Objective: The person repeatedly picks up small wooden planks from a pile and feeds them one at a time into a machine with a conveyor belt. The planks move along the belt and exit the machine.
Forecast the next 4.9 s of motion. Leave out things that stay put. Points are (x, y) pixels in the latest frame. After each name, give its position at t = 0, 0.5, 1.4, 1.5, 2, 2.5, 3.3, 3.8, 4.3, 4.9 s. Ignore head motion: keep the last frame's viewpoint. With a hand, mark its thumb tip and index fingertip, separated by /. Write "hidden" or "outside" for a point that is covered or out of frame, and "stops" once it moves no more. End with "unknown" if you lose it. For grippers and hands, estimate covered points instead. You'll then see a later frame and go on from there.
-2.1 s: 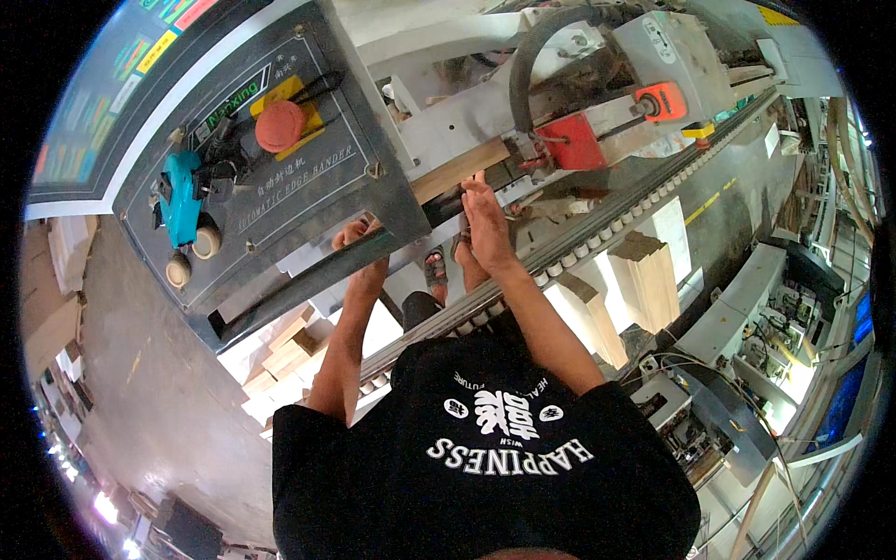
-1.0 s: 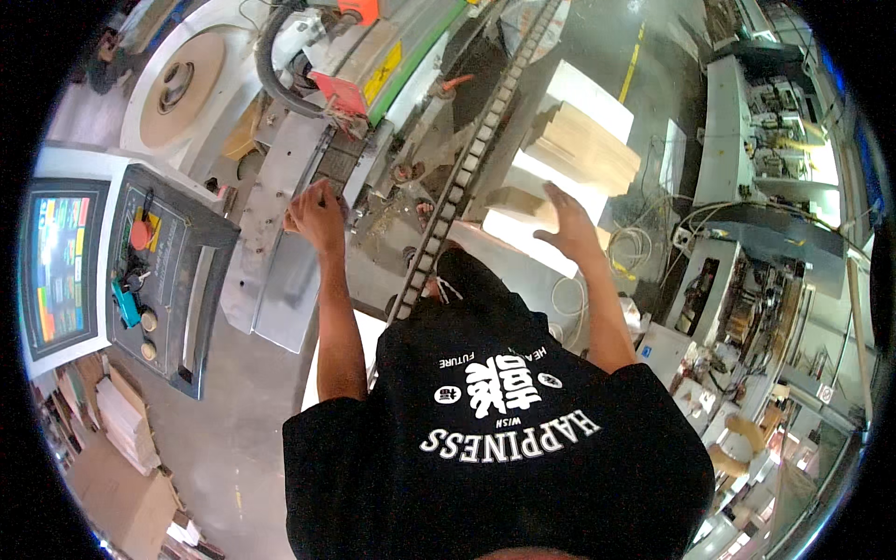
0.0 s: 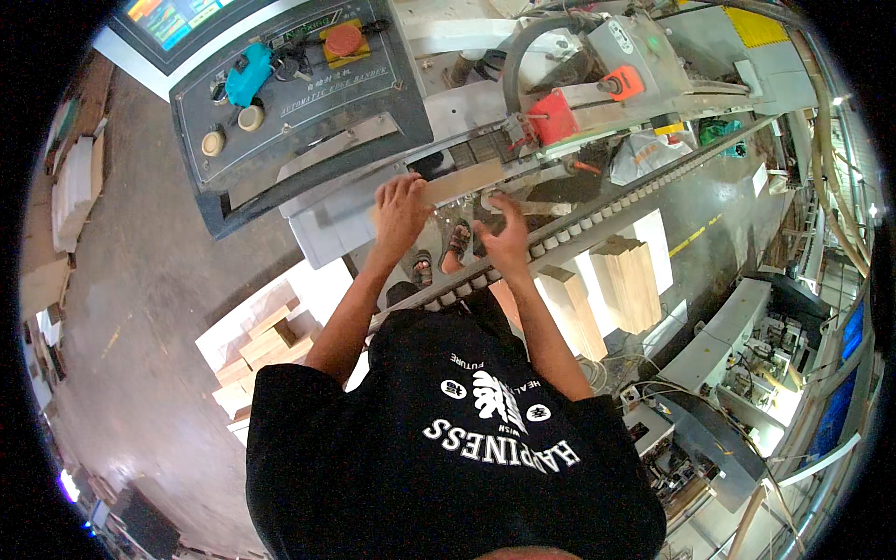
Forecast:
small wooden plank: (456, 183) (426, 167) (459, 158) (462, 155) (473, 138) hidden hidden hidden hidden hidden
small wooden plank: (556, 273) (556, 273) (556, 273) (556, 273) (556, 273) (564, 297) (474, 197) (432, 159) (436, 162) (469, 152)
left hand: (432, 209)/(426, 185) (383, 196)/(381, 183) (400, 193)/(421, 171) (414, 185)/(435, 164) (470, 149)/(472, 136) (449, 219)/(451, 197) (444, 230)/(435, 200) (400, 188)/(389, 169) (371, 212)/(381, 196) (424, 182)/(445, 160)
right hand: (478, 222)/(492, 199) (429, 173)/(431, 164) (476, 165)/(479, 156) (480, 163)/(484, 152) (522, 238)/(530, 222) (570, 332)/(588, 309) (496, 237)/(519, 196) (432, 182)/(444, 161) (441, 175)/(445, 154) (503, 154)/(496, 140)

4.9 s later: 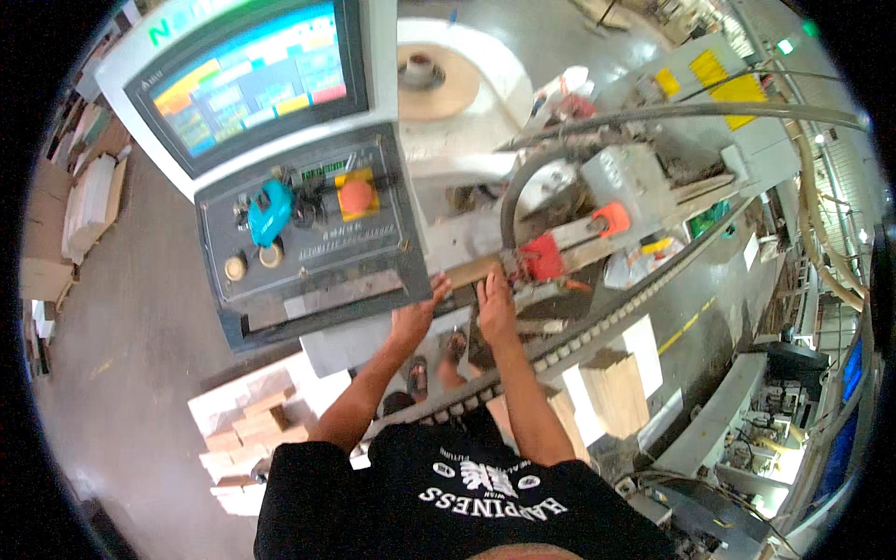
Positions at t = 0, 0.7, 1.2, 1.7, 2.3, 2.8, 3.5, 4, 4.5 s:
small wooden plank: (549, 393) (549, 393) (563, 405) (544, 391) (439, 310) (438, 279) (462, 274) (480, 257) hidden
small wooden plank: hidden hidden hidden hidden (546, 388) (546, 388) (546, 388) (546, 388) (558, 423)
left hand: (426, 303)/(446, 283) (438, 313)/(441, 308) (452, 344)/(454, 337) (521, 399)/(539, 376) (409, 330)/(405, 305) (394, 311)/(396, 297) (413, 306)/(431, 287) (467, 272)/(470, 265) (426, 321)/(427, 316)
right hand: (500, 282)/(495, 265) (561, 409)/(589, 383) (556, 434)/(578, 408) (556, 410)/(562, 385) (469, 359)/(481, 329) (443, 304)/(439, 287) (476, 289)/(470, 278) (477, 346)/(490, 323) (538, 427)/(560, 407)

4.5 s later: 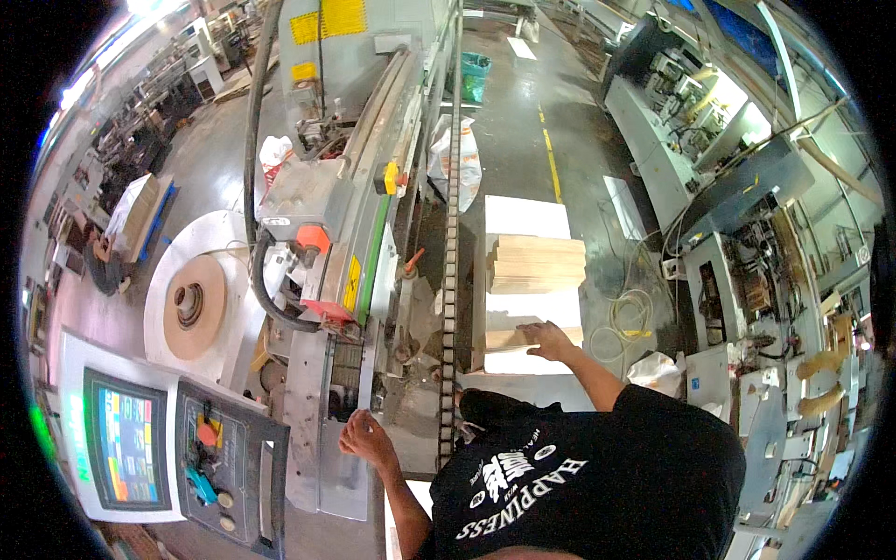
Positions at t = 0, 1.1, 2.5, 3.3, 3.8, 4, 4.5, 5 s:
small wooden plank: (533, 337) (347, 395) (338, 362) hidden hidden hidden hidden hidden
small wooden plank: hidden (469, 353) (469, 353) (506, 340) (413, 390) (367, 398) (315, 402) (313, 386)
left hand: (365, 416)/(362, 414) (356, 428)/(333, 426) (345, 402)/(337, 379) (368, 395)/(356, 390) (455, 379)/(442, 356) (401, 400)/(382, 386) (346, 423)/(329, 421) (347, 437)/(339, 424)
right hand: (527, 358)/(521, 328) (394, 402)/(384, 390) (354, 350)/(349, 346) (540, 352)/(529, 321) (465, 363)/(445, 347) (421, 374)/(399, 353) (351, 407)/(344, 394) (348, 394)/(339, 385)

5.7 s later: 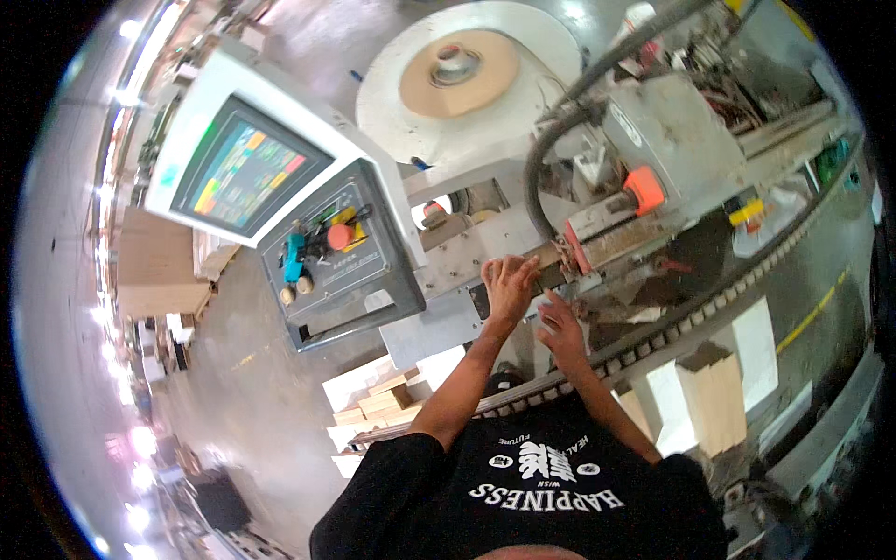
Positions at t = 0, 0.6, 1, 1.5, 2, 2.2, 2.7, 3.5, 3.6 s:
small wooden plank: (626, 396) (626, 396) (647, 398) (617, 390) (505, 375) (499, 359) (470, 321) (494, 276) (493, 274)
left hand: (531, 276)/(535, 260) (487, 326)/(488, 321) (470, 351)/(470, 344) (490, 380)/(483, 363) (496, 387)/(491, 363) (469, 380)/(456, 359) (445, 349)/(431, 329) (464, 308)/(452, 290) (459, 303)/(449, 287)
right hand: (537, 330)/(547, 295) (634, 425)/(659, 378) (644, 427)/(660, 403) (622, 417)/(635, 388) (529, 391)/(521, 363) (541, 388)/(545, 362) (520, 411)/(529, 392) (504, 295)/(510, 280) (498, 291)/(502, 276)

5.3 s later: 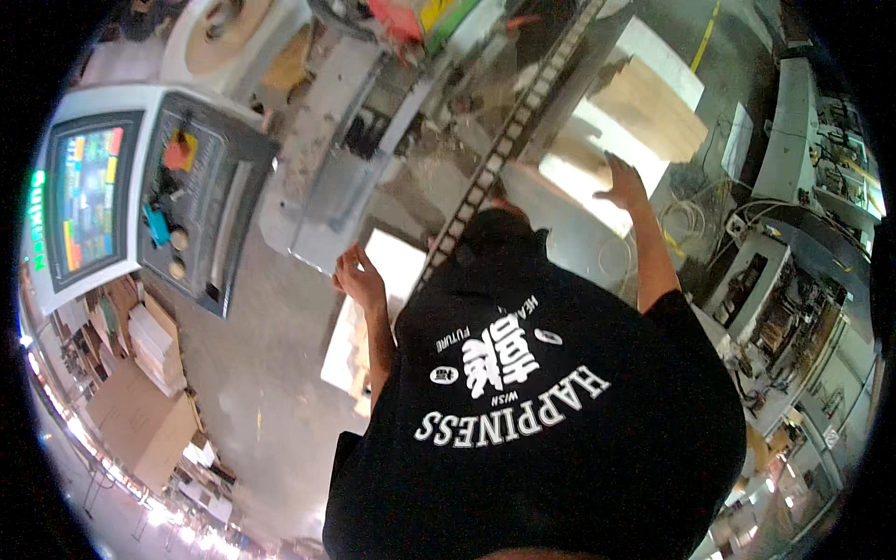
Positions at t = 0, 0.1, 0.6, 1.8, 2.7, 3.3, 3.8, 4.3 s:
small wooden plank: (585, 155) (579, 160) (521, 127) (348, 133) (367, 100) (386, 67) hidden hidden
left hand: (357, 247)/(354, 243) (362, 255)/(359, 250) (439, 190)/(425, 163) (345, 171)/(328, 164) (353, 161)/(354, 134) (358, 142)/(355, 140) (354, 188)/(346, 197) (350, 186)/(343, 198)
right hand: (593, 196)/(605, 150) (595, 188)/(602, 156) (559, 145)/(545, 116) (381, 129)/(373, 132) (388, 92)/(381, 85) (468, 142)/(474, 127) (482, 136)/(489, 129) (481, 137)/(486, 130)

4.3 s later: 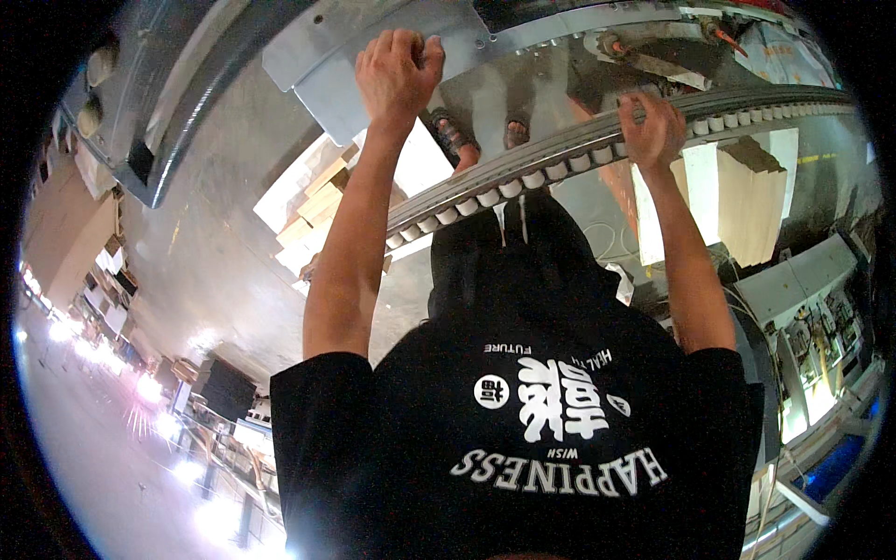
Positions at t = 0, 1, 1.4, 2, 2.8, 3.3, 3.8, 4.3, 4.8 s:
left hand: (437, 40)/(416, 48) (414, 39)/(390, 44) (402, 34)/(384, 43) (408, 32)/(391, 41) (415, 38)/(403, 41) (416, 38)/(401, 34) (415, 30)/(398, 37) (409, 29)/(394, 38) (397, 34)/(382, 46)
right hand: (622, 99)/(630, 96) (620, 91)/(624, 96) (621, 92)/(626, 93) (626, 92)/(630, 94) (635, 86)/(637, 85) (633, 90)/(636, 88) (635, 85)/(639, 81) (629, 91)/(633, 97) (617, 92)/(623, 103)

